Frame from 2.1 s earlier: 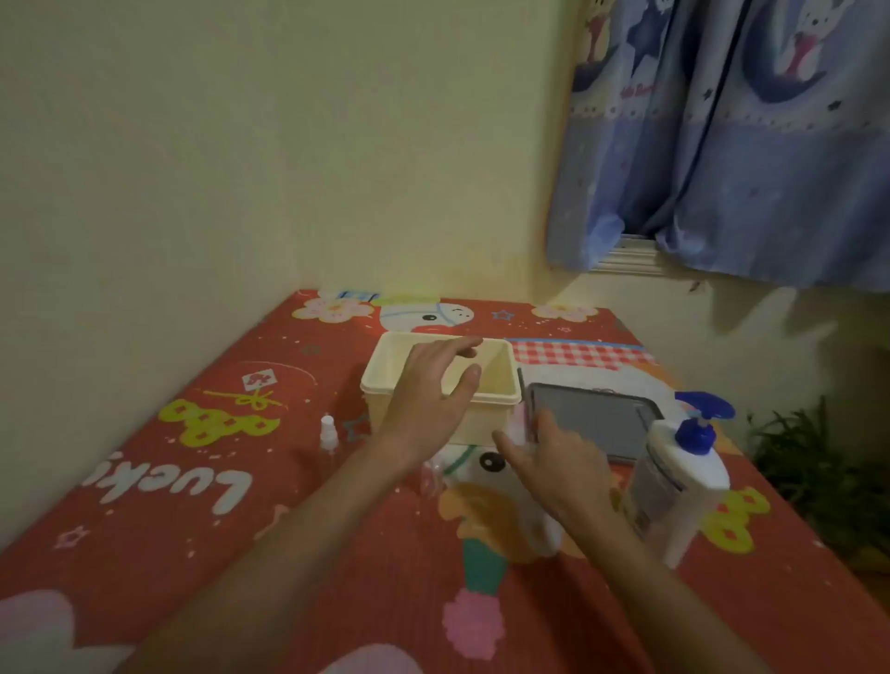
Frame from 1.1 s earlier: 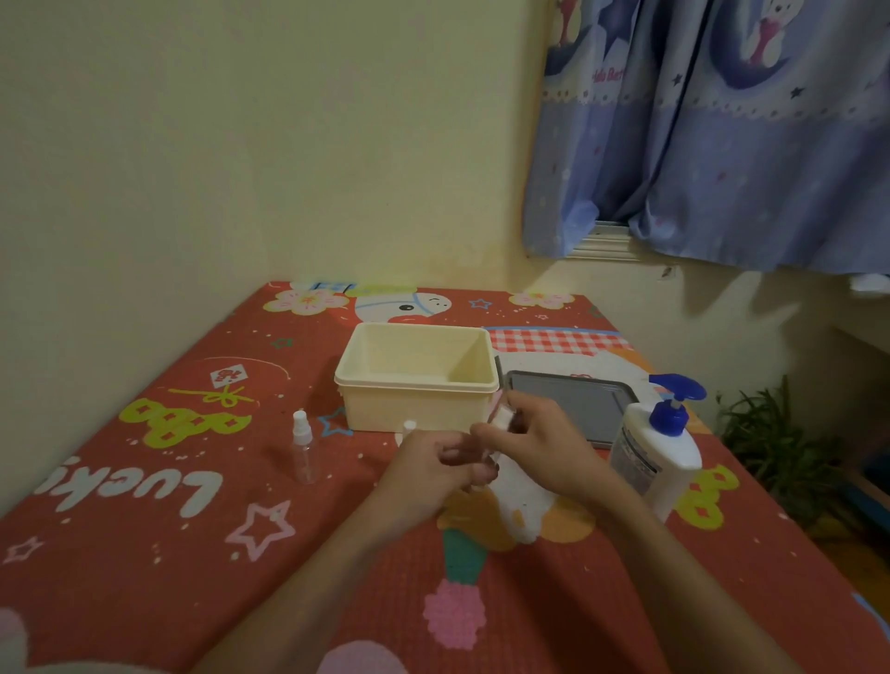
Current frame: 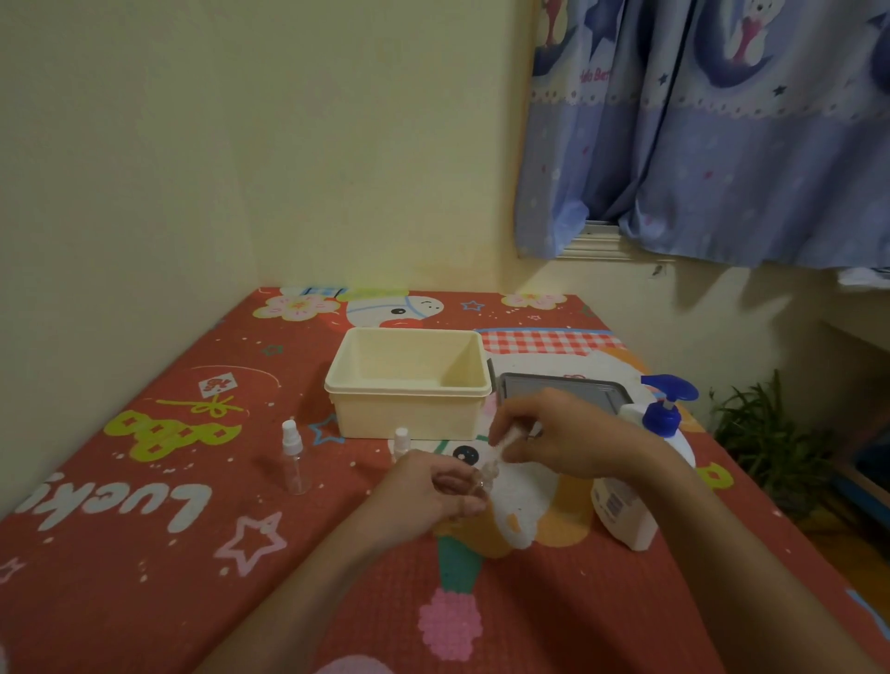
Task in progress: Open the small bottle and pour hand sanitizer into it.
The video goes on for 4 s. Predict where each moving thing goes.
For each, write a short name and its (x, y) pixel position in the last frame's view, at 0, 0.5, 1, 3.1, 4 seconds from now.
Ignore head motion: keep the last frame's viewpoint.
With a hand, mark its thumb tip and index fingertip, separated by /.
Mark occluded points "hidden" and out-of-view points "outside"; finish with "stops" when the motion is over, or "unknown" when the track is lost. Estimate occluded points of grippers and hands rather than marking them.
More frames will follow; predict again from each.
small clear plastic bottle: (480, 482) (446, 436) (500, 403) (617, 404) (616, 408)
white spray cap with tube: (509, 441) (511, 489) (519, 504) stops
left hand: (484, 509)/(488, 484) (455, 459)/(455, 432) (512, 419)/(511, 401) (631, 406)/(641, 394) (630, 410)/(647, 401)
right hand: (501, 451)/(490, 442) (508, 483)/(498, 480) (592, 377)/(579, 369) (650, 381)/(641, 385) (640, 374)/(624, 390)

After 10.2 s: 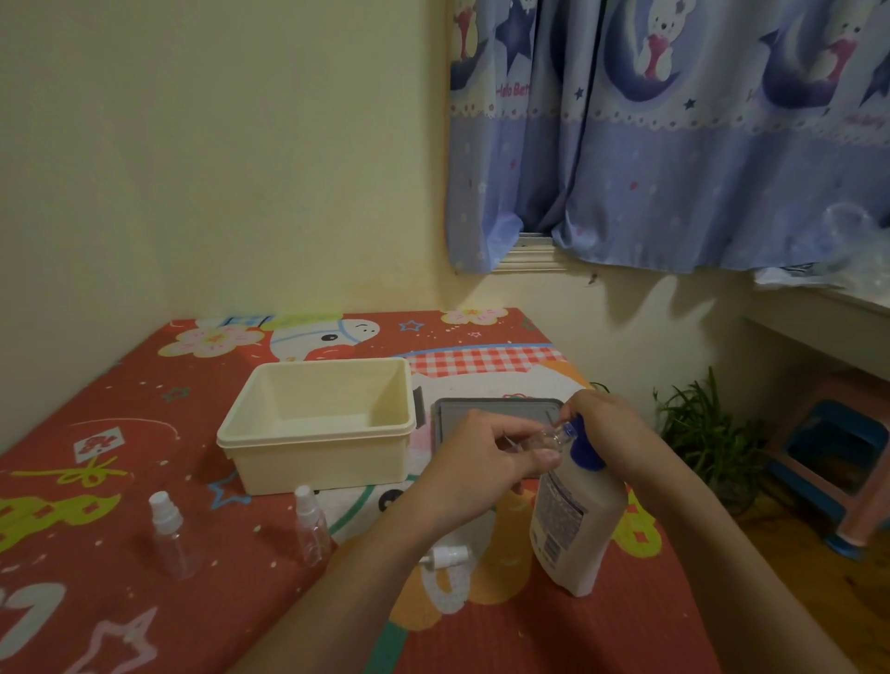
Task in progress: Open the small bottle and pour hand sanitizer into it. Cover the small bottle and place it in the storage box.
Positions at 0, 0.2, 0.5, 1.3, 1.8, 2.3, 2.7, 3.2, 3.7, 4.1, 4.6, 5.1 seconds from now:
small clear plastic bottle: (542, 441) (541, 439) (543, 436) (544, 438) (543, 441) (536, 454) (494, 445) (435, 429) (383, 428) (376, 436) (384, 442) (399, 455)
white spray cap with tube: (448, 556) (448, 556) (448, 556) (448, 556) (448, 556) (448, 556) (448, 556) (448, 556) (448, 556) (440, 554) (445, 422) (454, 344)
left hand: (557, 451)/(561, 433) (555, 450)/(560, 431) (558, 446)/(560, 429) (560, 448)/(571, 431) (560, 450)/(575, 431) (556, 468)/(556, 446) (512, 454)/(507, 433) (450, 441)/(446, 417) (401, 432)/(394, 409) (393, 443)/(388, 416) (401, 447)/(388, 416) (413, 470)/(407, 436)
right hand: (578, 410)/(560, 419) (568, 414)/(559, 414) (578, 403)/(561, 415) (579, 400)/(564, 416) (575, 403)/(564, 421) (574, 408)/(564, 423) (578, 351)/(566, 390) (532, 323)/(520, 320) (430, 510)/(426, 484) (435, 567)/(432, 546) (437, 418)/(440, 409) (441, 346)/(440, 367)

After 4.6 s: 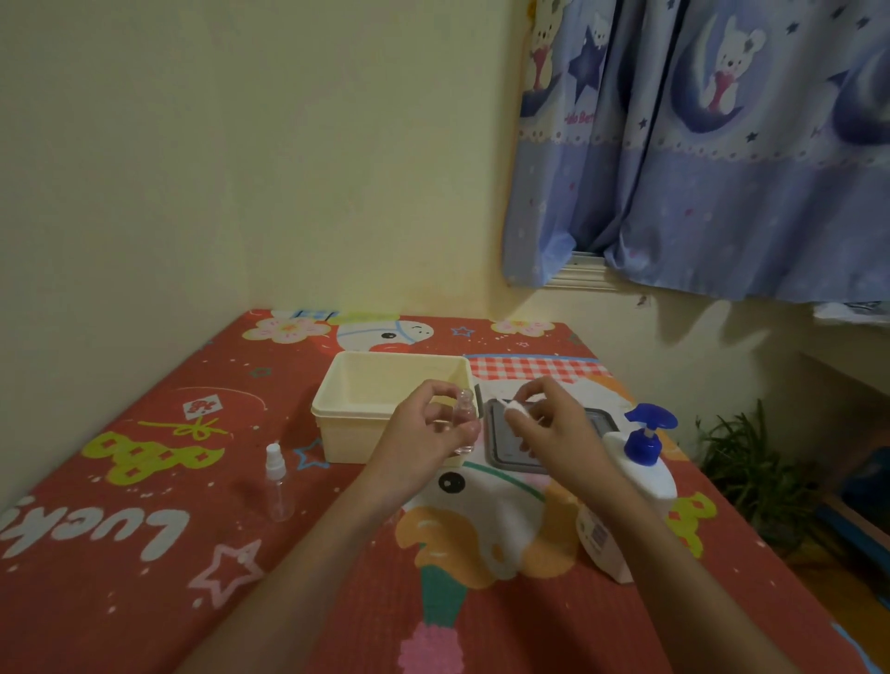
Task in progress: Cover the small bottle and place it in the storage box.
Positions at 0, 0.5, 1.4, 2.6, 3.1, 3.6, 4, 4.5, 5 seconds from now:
small clear plastic bottle: (464, 420) (477, 431) (481, 430) (499, 441) (502, 443) (504, 441) (503, 441) (509, 447) (514, 491)
white spray cap with tube: (515, 410) (534, 341) (498, 391) (509, 397) (511, 399) (518, 401) (510, 401) (513, 408) (517, 458)
left hand: (478, 426)/(469, 398) (487, 446)/(484, 416) (496, 437)/(488, 411) (513, 433)/(503, 398) (516, 431)/(511, 401) (521, 430)/(508, 405) (516, 441)/(497, 403) (517, 446)/(496, 410) (439, 447)/(449, 432)
right hand: (508, 405)/(512, 398) (524, 342)/(519, 360) (486, 395)/(498, 413) (499, 407)/(507, 406) (501, 412)/(512, 408) (501, 413)/(512, 409) (513, 407)/(502, 379) (511, 413)/(509, 412) (512, 450)/(510, 451)

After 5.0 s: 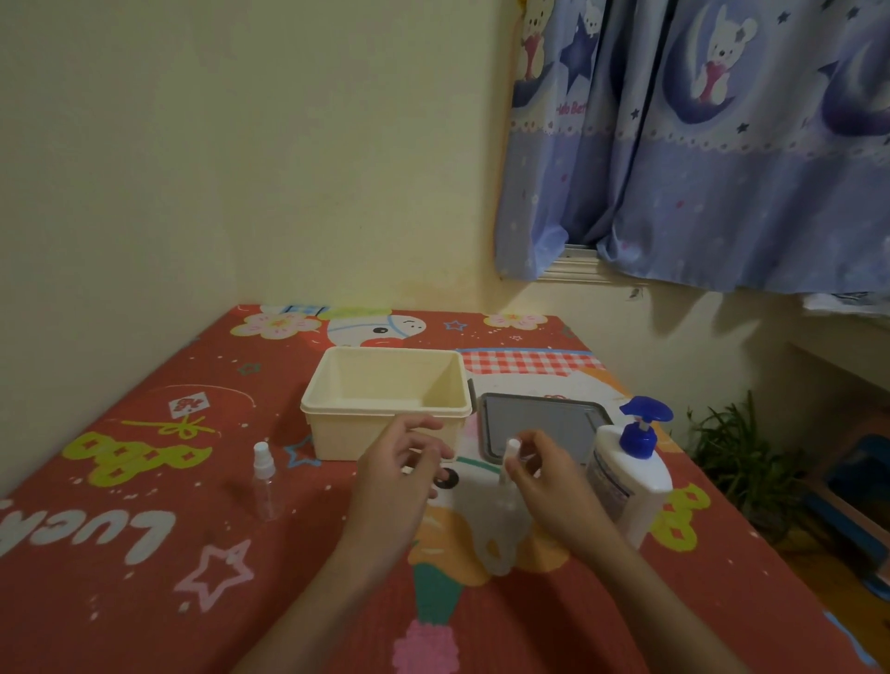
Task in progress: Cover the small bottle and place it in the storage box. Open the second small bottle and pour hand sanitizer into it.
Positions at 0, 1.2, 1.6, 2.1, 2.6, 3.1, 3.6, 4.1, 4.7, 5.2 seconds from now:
small clear plastic bottle: (509, 486) (502, 505) stops
white spray cap with tube: (512, 453) hidden hidden hidden hidden hidden hidden hidden hidden (515, 472)
small clear plastic bottle: hidden (391, 477) (415, 467) (436, 478) (441, 482) (434, 479) (435, 480) (427, 495) (331, 410) (365, 417)
white spray cap with tube: hidden (390, 442) (419, 429) (444, 427) (451, 429) (443, 428) (448, 429) (446, 441) (461, 426) (416, 513)
left hand: (432, 442)/(442, 428) (410, 479)/(400, 463) (431, 467)/(431, 438) (450, 474)/(448, 450) (451, 480)/(456, 455) (448, 476)/(449, 452) (451, 475)/(452, 459) (437, 493)/(449, 469) (343, 410)/(340, 385) (376, 417)/(373, 390)
right hand: (506, 445)/(504, 445) (501, 406)/(495, 406) (448, 425)/(456, 422) (426, 433)/(450, 445) (436, 439)/(437, 427) (440, 445)/(435, 401) (423, 449)/(434, 405) (441, 464)/(431, 431) (451, 434)/(450, 415) (412, 510)/(398, 497)

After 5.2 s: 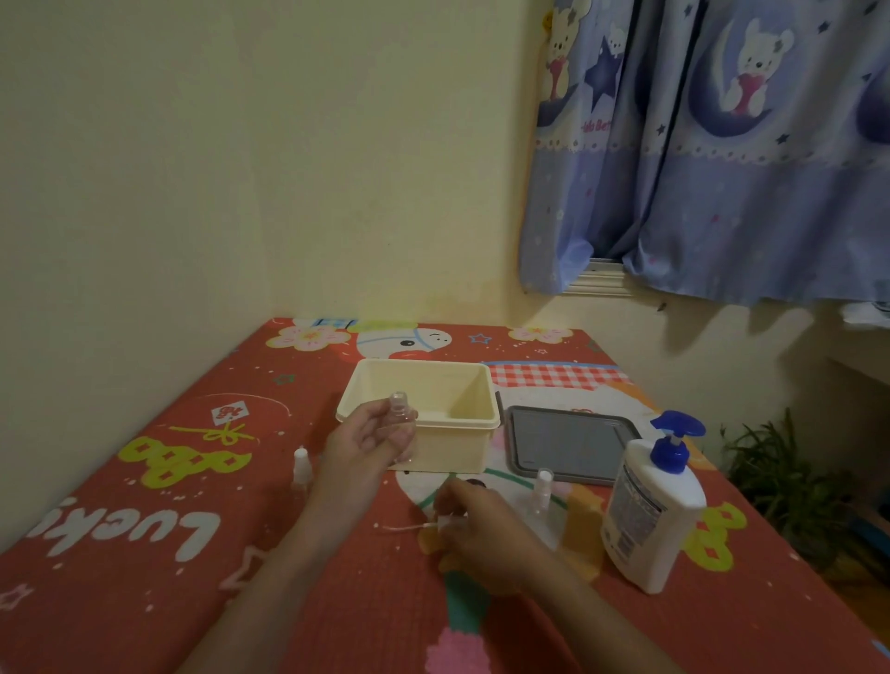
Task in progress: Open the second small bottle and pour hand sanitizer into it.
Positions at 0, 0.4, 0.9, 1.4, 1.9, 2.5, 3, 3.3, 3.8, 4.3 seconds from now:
small clear plastic bottle: (400, 427) (432, 429) (503, 423) (585, 453) (620, 447) (623, 457) stops
left hand: (410, 427)/(407, 401) (442, 432)/(438, 404) (517, 426)/(505, 400) (606, 459)/(611, 433) (640, 451)/(640, 420) (639, 454)/(634, 438) (638, 459)/(637, 439) stops
right hand: (443, 519)/(430, 506) (454, 485)/(447, 476) (656, 347)/(640, 343) (662, 406)/(639, 421) (653, 411)/(634, 422) (646, 419)/(629, 435) (647, 417)/(625, 435) (646, 415)/(628, 432) (644, 421)/(627, 435) (646, 422)/(628, 436)

